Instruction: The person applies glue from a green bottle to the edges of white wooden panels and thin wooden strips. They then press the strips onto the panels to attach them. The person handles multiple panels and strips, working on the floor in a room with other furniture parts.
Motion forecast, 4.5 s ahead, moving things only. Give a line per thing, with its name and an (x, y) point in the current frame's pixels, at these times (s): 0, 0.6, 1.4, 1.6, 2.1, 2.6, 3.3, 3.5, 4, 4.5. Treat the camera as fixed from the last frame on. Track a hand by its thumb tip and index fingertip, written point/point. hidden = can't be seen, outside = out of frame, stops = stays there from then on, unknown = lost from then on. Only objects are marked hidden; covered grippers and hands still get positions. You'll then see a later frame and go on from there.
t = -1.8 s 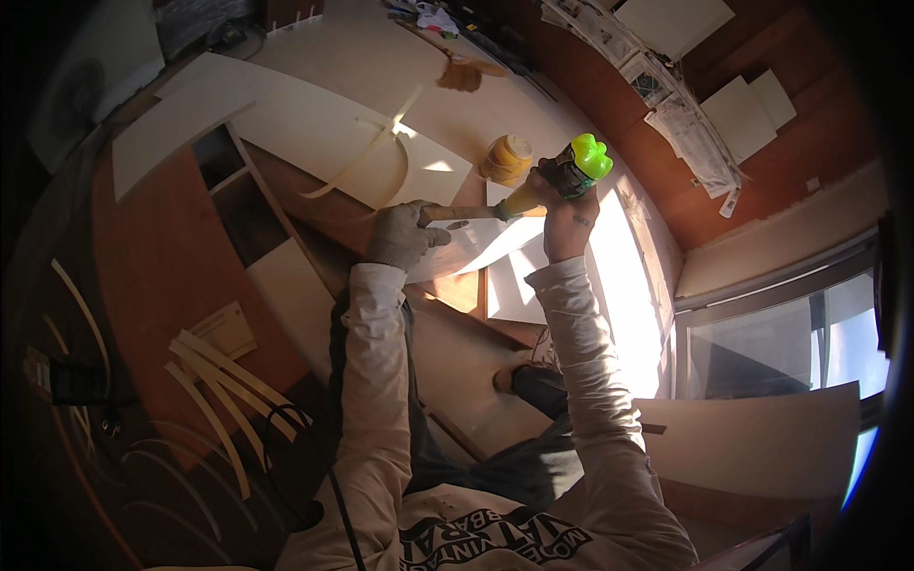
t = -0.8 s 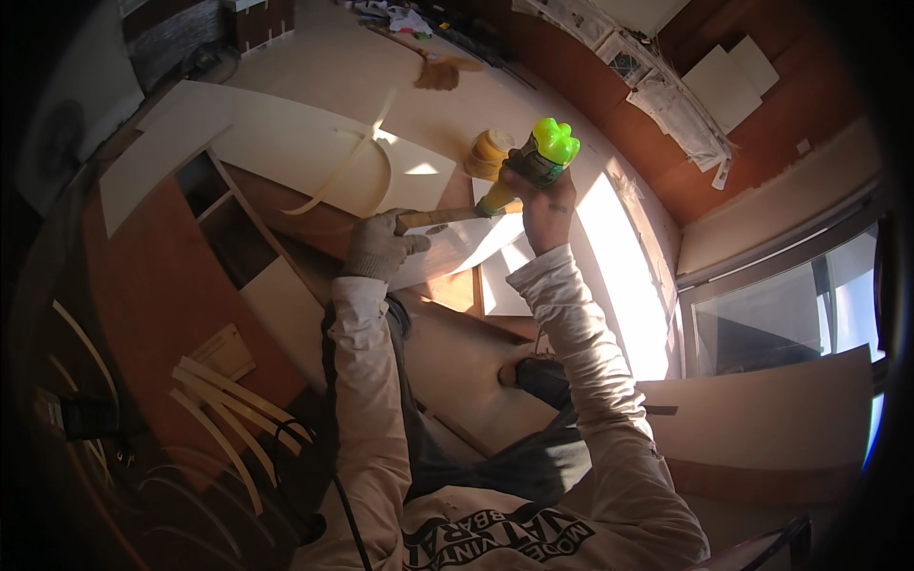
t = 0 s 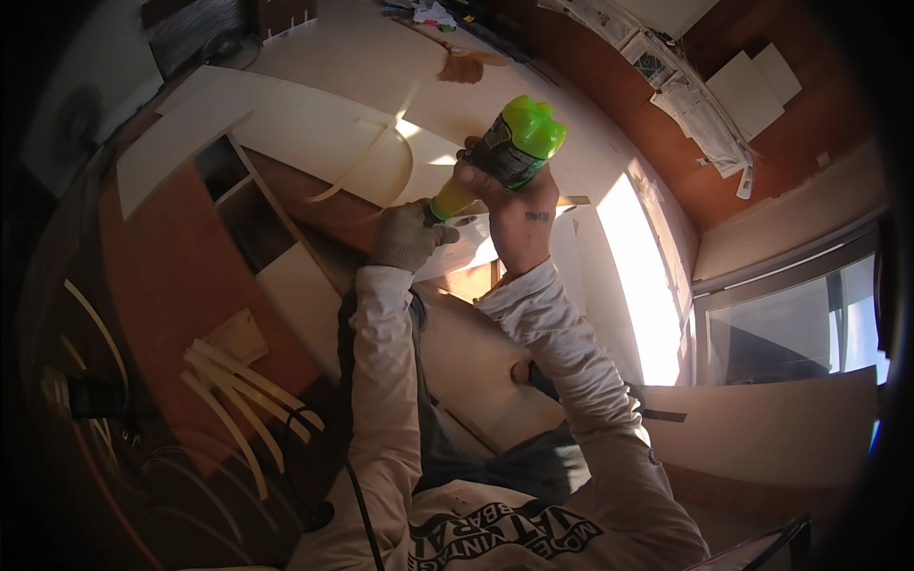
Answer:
green glue bottle: (503, 154) (531, 160) (563, 175) (605, 187) (576, 177) (601, 176) (585, 172) (506, 160) (617, 178) (600, 302)
white wooden panel with two hinge holes: (471, 246) (479, 243) (475, 240) (478, 235) (470, 240) (483, 231) (475, 243) (461, 247) (490, 236) (484, 230)
left hand: (458, 236)/(441, 215) (453, 238)/(443, 212) (427, 239)/(419, 208) (434, 235)/(428, 205) (435, 241)/(428, 207) (436, 242)/(427, 209) (442, 237)/(436, 212) (448, 237)/(441, 213) (445, 238)/(440, 207) (439, 229)/(433, 199)
right hand: (466, 167)/(489, 145) (501, 172)/(525, 150) (542, 179)/(565, 167) (590, 186)/(605, 182) (553, 180)/(574, 169) (588, 175)/(604, 174) (566, 170)/(581, 166) (474, 171)/(502, 151) (603, 177)/(619, 177) (610, 296)/(606, 292)

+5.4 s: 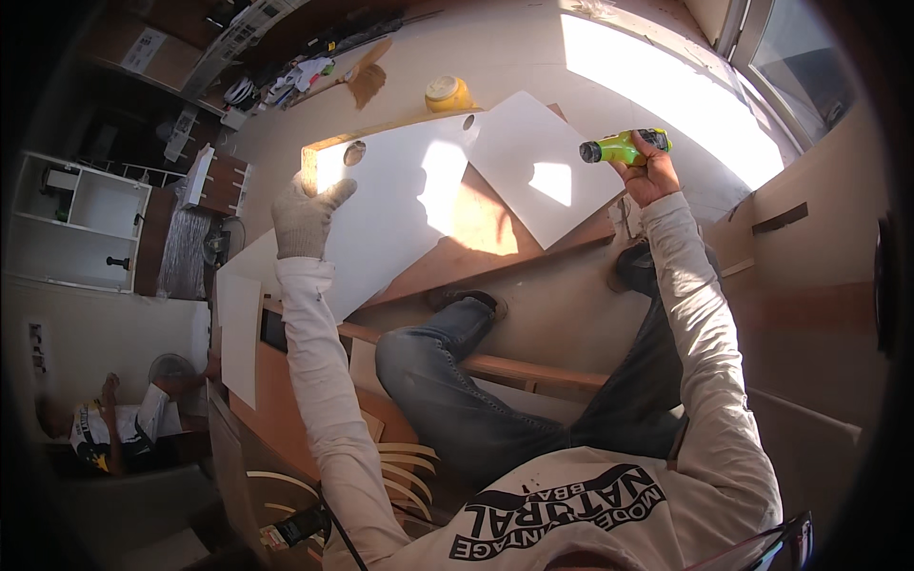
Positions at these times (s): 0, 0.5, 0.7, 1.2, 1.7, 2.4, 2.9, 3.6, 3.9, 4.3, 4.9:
green glue bottle: (626, 147) (629, 149) (625, 151) (625, 151) (621, 152) (623, 153) (625, 155) (624, 156) (620, 155) (605, 160) (600, 147)
white wooden panel with two hinge holes: (393, 207) (368, 249) (377, 255) (381, 250) (377, 248) (403, 222) (424, 207) (436, 203) (408, 218) (429, 215) (423, 215)
left hand: (352, 189)/(330, 181) (337, 226)/(313, 227) (352, 236)/(328, 239) (360, 231)/(338, 221) (359, 222)/(337, 213) (393, 180)/(379, 174) (420, 165)/(402, 159) (433, 172)/(413, 162) (385, 266)/(362, 258) (389, 281)/(371, 269) (385, 265)/(365, 255)
right hand: (634, 133)/(624, 136) (639, 134)/(632, 135) (632, 136)/(627, 137) (634, 137)/(628, 138) (630, 137)/(623, 138) (634, 137)/(622, 141) (634, 139)/(623, 142) (633, 140)/(623, 143) (630, 139)/(620, 142) (613, 144)/(604, 147) (610, 130)/(597, 133)

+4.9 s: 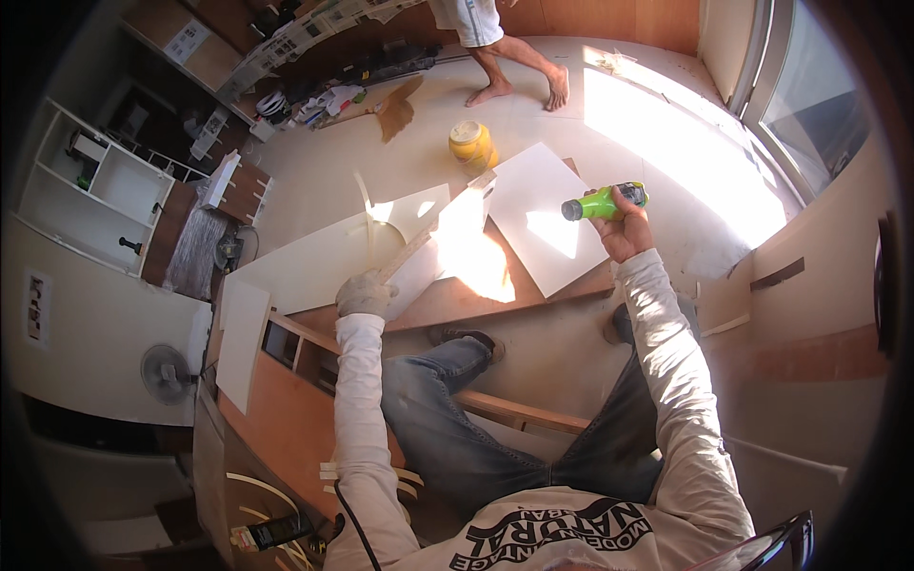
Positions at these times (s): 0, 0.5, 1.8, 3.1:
green glue bottle: (606, 201) (591, 198) (575, 180) (422, 157)
white wooden panel with two hinge holes: (436, 250) (414, 270) (461, 240) (418, 264)
left hand: (394, 292)/(376, 280) (387, 283)/(368, 269) (449, 231)/(442, 196) (417, 247)/(401, 228)
right hand: (616, 186)/(604, 188) (612, 181)/(600, 182) (591, 174)/(572, 163) (407, 156)/(418, 135)

